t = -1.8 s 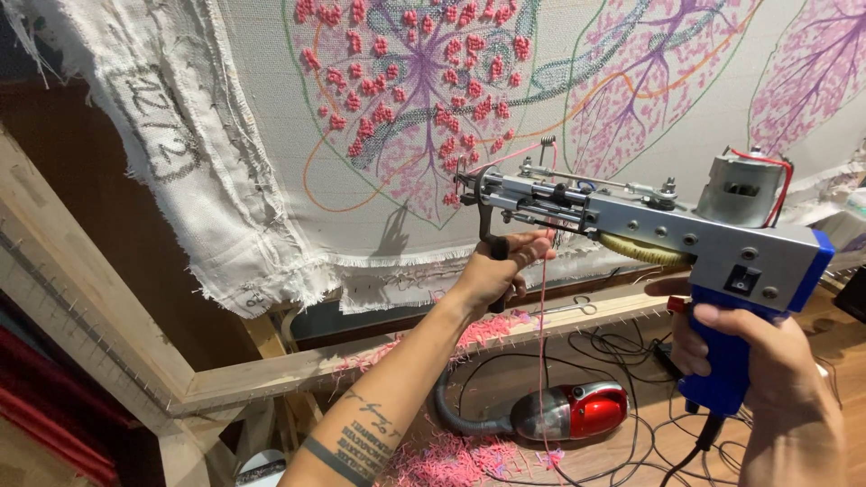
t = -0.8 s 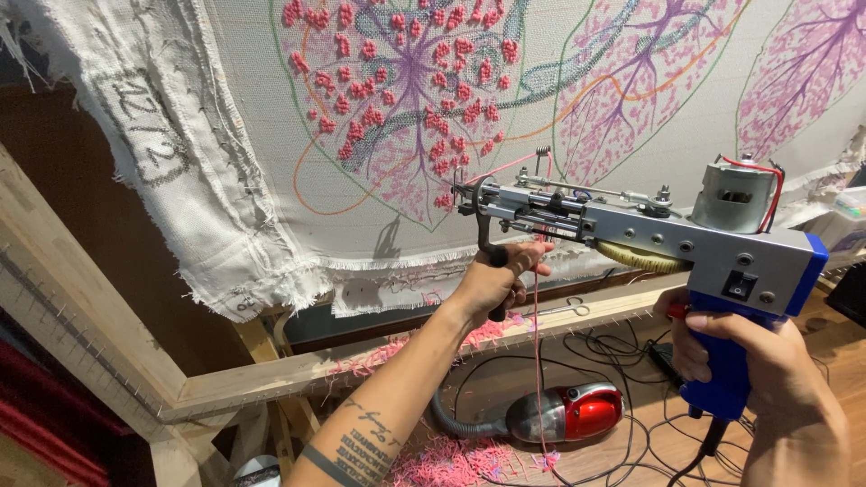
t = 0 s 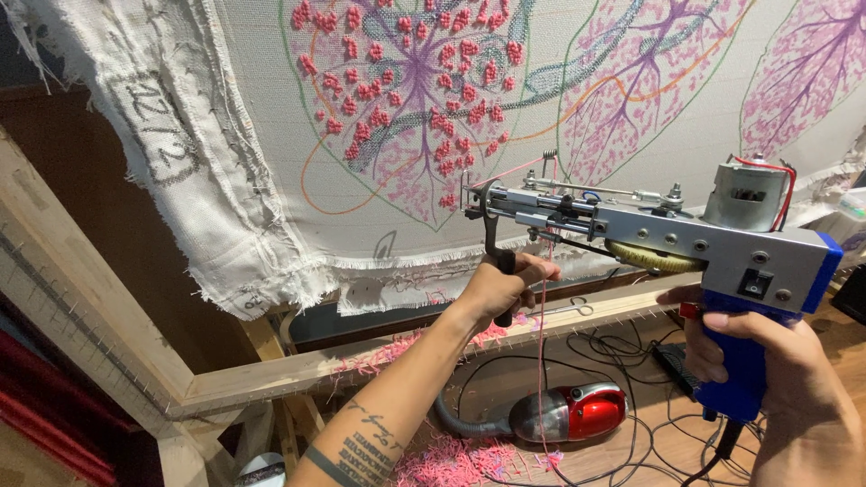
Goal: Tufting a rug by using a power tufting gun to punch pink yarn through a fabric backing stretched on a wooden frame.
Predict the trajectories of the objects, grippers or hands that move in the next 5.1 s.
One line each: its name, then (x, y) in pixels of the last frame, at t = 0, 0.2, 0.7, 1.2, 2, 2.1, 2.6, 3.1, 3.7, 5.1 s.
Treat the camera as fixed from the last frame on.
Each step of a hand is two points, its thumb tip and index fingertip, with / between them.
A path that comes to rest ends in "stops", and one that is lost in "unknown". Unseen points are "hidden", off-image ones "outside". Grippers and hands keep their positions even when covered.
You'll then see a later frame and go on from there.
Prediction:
blue and silver tufting gun: (693, 243) (689, 247) (696, 247) (688, 246) (666, 257) (658, 257) (636, 255) (573, 267) (556, 277) (633, 264)
pink yarn strand: (543, 311) (548, 314) (543, 313) (543, 311) (533, 331) (527, 330) (512, 327) (498, 318) (516, 315) (496, 327)
left hand: (552, 268)/(556, 274) (549, 259)/(558, 258) (549, 279)/(557, 285) (544, 260)/(555, 261) (542, 302)/(545, 308) (541, 295)/(541, 304) (525, 290)/(527, 296) (497, 274)/(499, 273) (475, 263)/(478, 265) (520, 290)/(515, 301)
right hand: (717, 324)/(681, 309) (716, 326)/(688, 308) (728, 330)/(687, 305) (717, 329)/(688, 315) (696, 335)/(659, 317) (689, 337)/(650, 316) (669, 332)/(643, 320) (590, 348)/(586, 330) (581, 345)/(580, 331) (662, 347)/(639, 306)

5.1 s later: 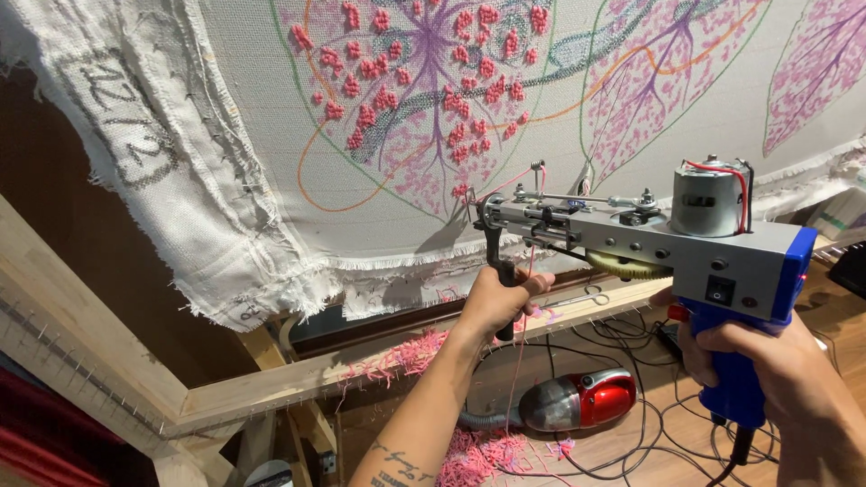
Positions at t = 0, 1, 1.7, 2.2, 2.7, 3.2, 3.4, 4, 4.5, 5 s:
blue and silver tufting gun: (677, 252) (602, 249) (713, 247) (791, 225) (801, 212) (790, 214) (788, 218) (800, 237) (759, 239) (737, 237)
pink yarn strand: (524, 322) (504, 310) (553, 321) (609, 285) (621, 281) (614, 277) (611, 277) (602, 298) (580, 306) (565, 316)
left hand: (548, 281)/(541, 293) (523, 254)/(521, 254) (565, 269)/(567, 274) (492, 217)/(481, 216) (465, 203)/(462, 198) (467, 211)/(453, 207) (463, 205)/(457, 208) (478, 222)/(478, 232) (582, 264)/(584, 253) (564, 291)/(574, 287)
right hand: (714, 342)/(683, 297) (619, 324)/(621, 331) (747, 344)/(701, 297) (839, 351)/(763, 288) (860, 338)/(775, 273) (848, 340)/(765, 279) (848, 344)/(762, 283) (849, 352)/(757, 292) (782, 326)/(745, 285) (770, 323)/(722, 293)

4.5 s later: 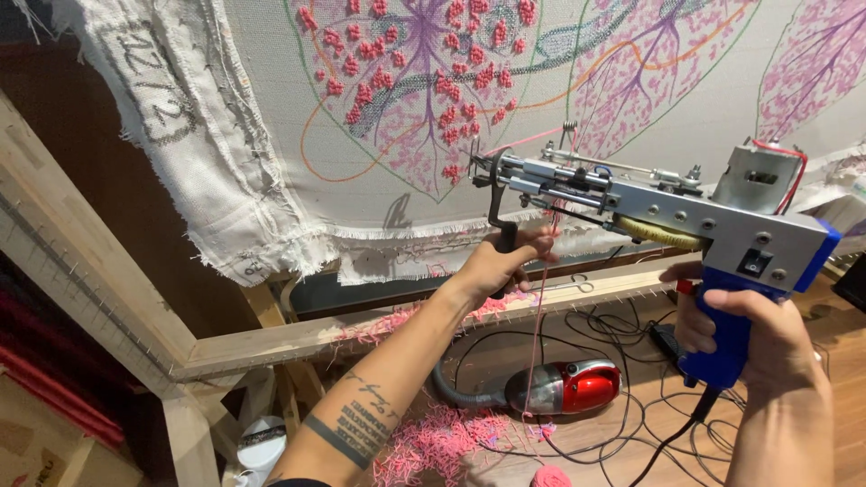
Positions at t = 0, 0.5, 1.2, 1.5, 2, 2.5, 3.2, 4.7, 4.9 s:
blue and silver tufting gun: (704, 222) (691, 222) (664, 219) (639, 214) (574, 232) (578, 222) (737, 224) (584, 223) (585, 223)
pink yarn strand: (543, 281) (532, 292) (528, 291) (516, 284) (500, 275) (506, 271) (548, 297) (514, 276) (511, 274)
left hand: (547, 242)/(555, 236) (535, 270)/(545, 267) (546, 249)/(539, 257) (532, 239)/(524, 242) (512, 223)/(504, 219) (512, 217)/(502, 210) (575, 241)/(571, 247) (527, 225)/(517, 222) (525, 223)/(514, 222)
right hand: (715, 300)/(690, 264) (711, 301)/(674, 274) (688, 295)/(662, 278) (656, 289)/(628, 267) (581, 292)/(582, 286) (574, 284)/(575, 310) (753, 314)/(703, 269) (584, 293)/(588, 295) (579, 292)/(584, 302)

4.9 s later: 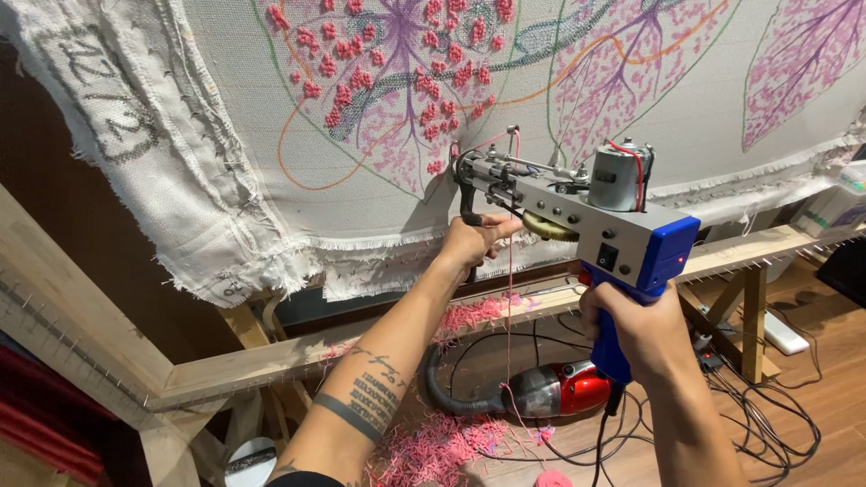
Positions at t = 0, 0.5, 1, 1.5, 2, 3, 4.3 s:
blue and silver tufting gun: (585, 222) (591, 216) (649, 213) (743, 215) (663, 216) (631, 212) (641, 213)
pink yarn strand: (510, 277) (511, 274) (526, 286) (559, 293) (540, 291) (530, 289) (515, 288)
left hand: (520, 223)/(508, 221) (514, 222)/(503, 220) (545, 222)/(553, 213) (570, 242)/(579, 247) (556, 243)/(550, 257) (542, 231)/(543, 236) (533, 221)/(538, 206)
right hand: (586, 298)/(592, 310) (590, 294)/(580, 280) (674, 302)/(642, 261) (772, 323)/(711, 269) (704, 303)/(668, 267) (656, 301)/(630, 267) (662, 300)/(654, 275)

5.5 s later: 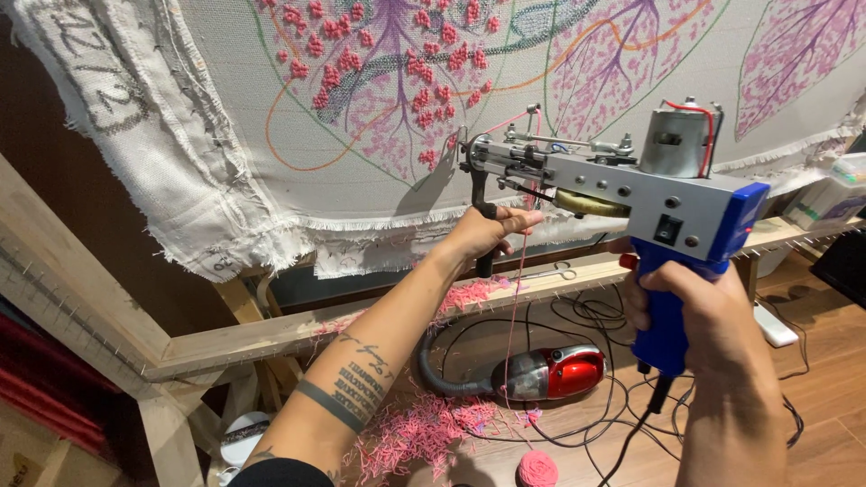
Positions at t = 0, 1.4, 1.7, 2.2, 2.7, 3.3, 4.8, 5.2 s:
blue and silver tufting gun: (633, 193) (561, 214) (589, 200) (583, 205) (575, 202) (573, 196) (578, 206) (570, 203)
pink yarn strand: (520, 273) (496, 258) (516, 258) (515, 256) (488, 259) (473, 261) (478, 260) (487, 261)
left hand: (535, 220)/(516, 235) (500, 201)/(495, 199) (497, 200)/(484, 198) (485, 209)/(464, 218) (488, 196)/(474, 212) (483, 192)/(477, 206) (484, 199)/(462, 215) (479, 195)/(454, 209)
right hand: (654, 280)/(622, 248) (578, 280)/(579, 271) (568, 264)/(577, 269) (554, 264)/(543, 247) (610, 271)/(610, 230) (646, 249)/(611, 187) (599, 280)/(603, 252) (605, 269)/(612, 258)

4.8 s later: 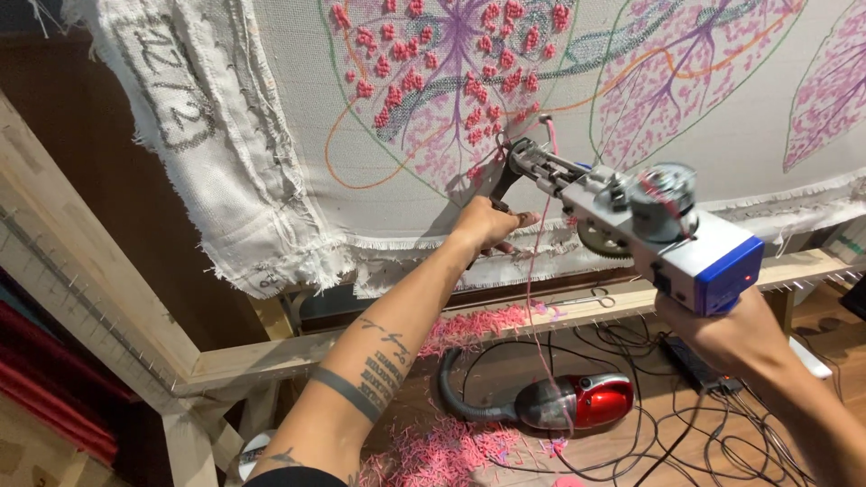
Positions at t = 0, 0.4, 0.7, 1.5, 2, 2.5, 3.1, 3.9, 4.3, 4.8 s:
blue and silver tufting gun: (639, 233) (632, 229) (639, 224) (729, 223) (856, 225) (862, 241) (841, 244) (838, 240) (816, 239) (790, 246)
pink yarn strand: (529, 281) (540, 283) (532, 282) (563, 285) (610, 275) (652, 271) (636, 275) (648, 277) (638, 283) (616, 279)
left hand: (537, 220)/(511, 234) (532, 215)/(502, 228) (533, 213)/(502, 229) (587, 215)/(594, 203) (645, 196)/(649, 199) (613, 212)/(578, 196) (524, 106)/(526, 109) (511, 149)/(505, 157) (520, 169)/(510, 173) (573, 236)/(555, 213)
right hand: (663, 310)/(665, 280) (673, 299)/(680, 289) (660, 301)/(660, 273) (739, 322)/(730, 278) (853, 335)/(810, 272) (844, 346)/(799, 276) (824, 347)/(818, 259) (809, 340)/(766, 273) (799, 343)/(773, 276) (783, 341)/(766, 297)

